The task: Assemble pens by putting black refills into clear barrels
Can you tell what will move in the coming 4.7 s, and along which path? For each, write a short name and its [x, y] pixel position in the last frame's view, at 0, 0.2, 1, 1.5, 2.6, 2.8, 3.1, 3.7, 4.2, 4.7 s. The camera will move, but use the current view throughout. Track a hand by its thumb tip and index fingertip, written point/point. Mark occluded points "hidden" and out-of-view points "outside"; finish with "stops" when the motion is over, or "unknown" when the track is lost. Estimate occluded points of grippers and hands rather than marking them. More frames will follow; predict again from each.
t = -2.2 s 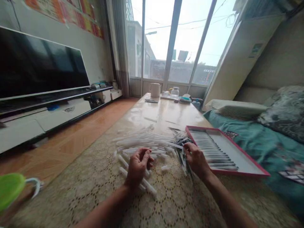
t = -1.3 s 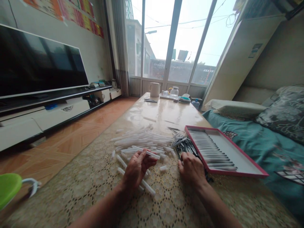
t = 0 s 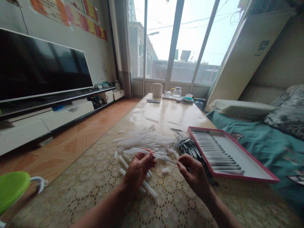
clear pen barrel: [146, 153] [146, 153] [144, 150] [147, 152] [152, 157] stops
black pen refill: [167, 160] [167, 160] [145, 150] [148, 152] [154, 157] [154, 157] [155, 157] [156, 158] hidden hidden
small black pen tip: hidden hidden hidden [191, 157] [177, 158] [174, 160] [171, 160] stops
left hand: [153, 154]/[151, 152] [154, 154]/[152, 154] [146, 150]/[148, 149] [149, 151]/[147, 152] [156, 157]/[154, 155] [155, 156]/[155, 155] [156, 157]/[156, 156] stops
right hand: [177, 163]/[178, 168] [178, 163]/[179, 168] [193, 154]/[192, 156] [193, 161]/[188, 159] [178, 159]/[178, 156] [173, 161]/[174, 159] [171, 163]/[172, 161] [170, 163]/[172, 162] [171, 162]/[170, 163] [171, 162]/[170, 166]

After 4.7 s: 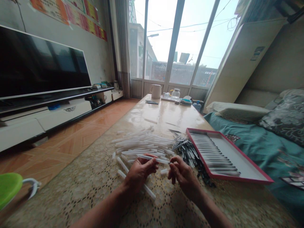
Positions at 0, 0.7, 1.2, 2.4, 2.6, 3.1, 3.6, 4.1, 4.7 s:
clear pen barrel: [153, 159] [154, 160] [154, 159] [156, 161] [156, 164] [174, 150] [169, 154] [169, 160] [166, 164]
small black pen tip: [170, 163] [170, 164] [170, 163] [172, 167] [169, 171] hidden hidden hidden hidden
small translucent pen cap: [164, 172] [164, 172] [164, 172] [164, 172] [164, 172] [165, 171] [155, 160] [154, 157] [154, 160]
left hand: [157, 159]/[156, 159] [157, 159]/[157, 159] [156, 158]/[156, 159] [159, 161]/[159, 162] [164, 167]/[163, 167] [165, 178]/[171, 178] [155, 163]/[156, 161] [153, 155]/[152, 153] [155, 157]/[156, 158]
right hand: [170, 164]/[169, 168] [171, 164]/[170, 170] [171, 164]/[169, 167] [175, 160]/[176, 173] [169, 167]/[168, 167] [180, 158]/[178, 160] [180, 162]/[176, 157] [180, 165]/[175, 163] [173, 168]/[171, 168]

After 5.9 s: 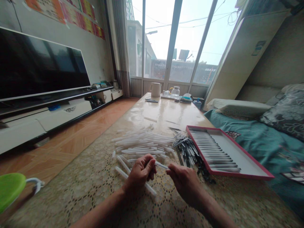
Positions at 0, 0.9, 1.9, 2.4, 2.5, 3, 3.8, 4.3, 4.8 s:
clear pen barrel: [164, 167] [213, 151] [225, 170] stops
clear pen barrel: hidden hidden [168, 149] [167, 149] [167, 149] [158, 154] [146, 155] [141, 151] [141, 152]
black pen refill: hidden hidden hidden hidden hidden hidden [184, 155] [169, 152] [166, 158]
left hand: [156, 159]/[155, 166] [156, 157]/[157, 154] [145, 148]/[145, 148] [143, 147]/[145, 150] [146, 149]/[147, 151] [160, 161]/[163, 156] [147, 151]/[150, 153] [143, 151]/[142, 150] [146, 151]/[144, 151]
right hand: [168, 170]/[170, 177] [211, 152]/[207, 150] [195, 157]/[191, 158] [174, 152]/[173, 152] [176, 151]/[176, 152] [171, 157]/[172, 157] [185, 164]/[183, 163] [180, 159]/[178, 159] [178, 164]/[176, 165]

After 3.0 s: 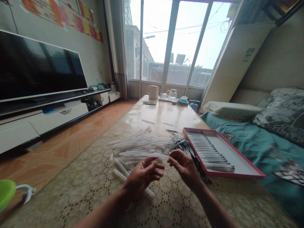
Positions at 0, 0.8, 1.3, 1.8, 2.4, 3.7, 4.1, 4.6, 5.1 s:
clear pen barrel: [156, 155] [144, 156] [139, 153] [139, 154] [149, 159] [147, 156] [149, 157] stops
black pen refill: hidden [182, 156] [167, 154] [164, 160] [160, 163] [149, 157] [151, 158] hidden hidden
small black pen tip: hidden hidden hidden hidden hidden [172, 159] [166, 162] stops
left hand: [158, 162]/[161, 158] [145, 153]/[147, 155] [141, 153]/[140, 153] [144, 153]/[142, 154] [152, 156]/[154, 159] [148, 157]/[149, 155] [150, 157]/[150, 156] [151, 157]/[152, 157] [152, 157]/[153, 158]
right hand: [168, 159]/[169, 159] [182, 166]/[181, 165] [177, 160]/[175, 160] [175, 165]/[173, 166] [172, 163]/[171, 162] [174, 160]/[172, 160] [167, 164]/[168, 163] [166, 164]/[167, 165] [167, 161]/[166, 168]

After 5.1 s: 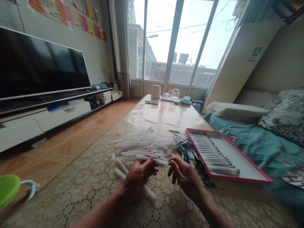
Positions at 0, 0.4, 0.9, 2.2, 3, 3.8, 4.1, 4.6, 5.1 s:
clear pen barrel: [153, 160] [152, 160] [152, 160] [153, 160] [153, 160] [153, 163] [162, 154] stops
small black pen tip: [169, 163] [169, 164] [169, 164] [169, 165] [168, 165] [166, 168] hidden hidden hidden
left hand: [155, 158]/[156, 159] [155, 157]/[155, 159] [154, 157]/[154, 159] [155, 157]/[155, 160] [155, 157]/[155, 160] [159, 162]/[159, 163] [146, 151]/[146, 150] [146, 165]/[150, 163] [147, 166]/[151, 166]
right hand: [170, 162]/[169, 169] [171, 163]/[170, 174] [169, 165]/[169, 177] [169, 164]/[170, 175] [169, 165]/[170, 175] [166, 168]/[164, 172] [171, 164]/[170, 169] [173, 163]/[174, 167] [172, 164]/[173, 168]

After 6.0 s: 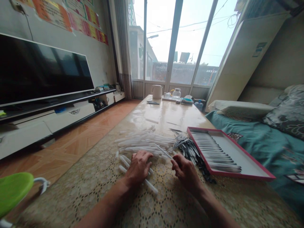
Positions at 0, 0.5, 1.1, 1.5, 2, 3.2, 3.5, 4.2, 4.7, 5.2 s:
clear pen barrel: [166, 153] [166, 152] [174, 148] [174, 151] [172, 155] [168, 156] [166, 160] [164, 163] [164, 166] [192, 141]
small translucent pen cap: hidden hidden hidden hidden hidden [150, 151] [151, 156] [155, 159] [156, 162] hidden
left hand: [150, 163]/[155, 158] [150, 163]/[153, 162] [160, 180]/[167, 172] [164, 162]/[168, 162] [167, 163]/[166, 163] [154, 150]/[152, 152] [152, 152]/[151, 154] [158, 156]/[155, 160] [158, 159]/[157, 163] [155, 155]/[154, 149]
right hand: [173, 160]/[173, 165] [173, 160]/[174, 165] [178, 155]/[178, 159] [179, 156]/[179, 161] [180, 161]/[179, 161] [179, 165]/[175, 161] [177, 167]/[173, 164] [168, 166]/[170, 172] [168, 168]/[170, 179] [193, 144]/[188, 145]

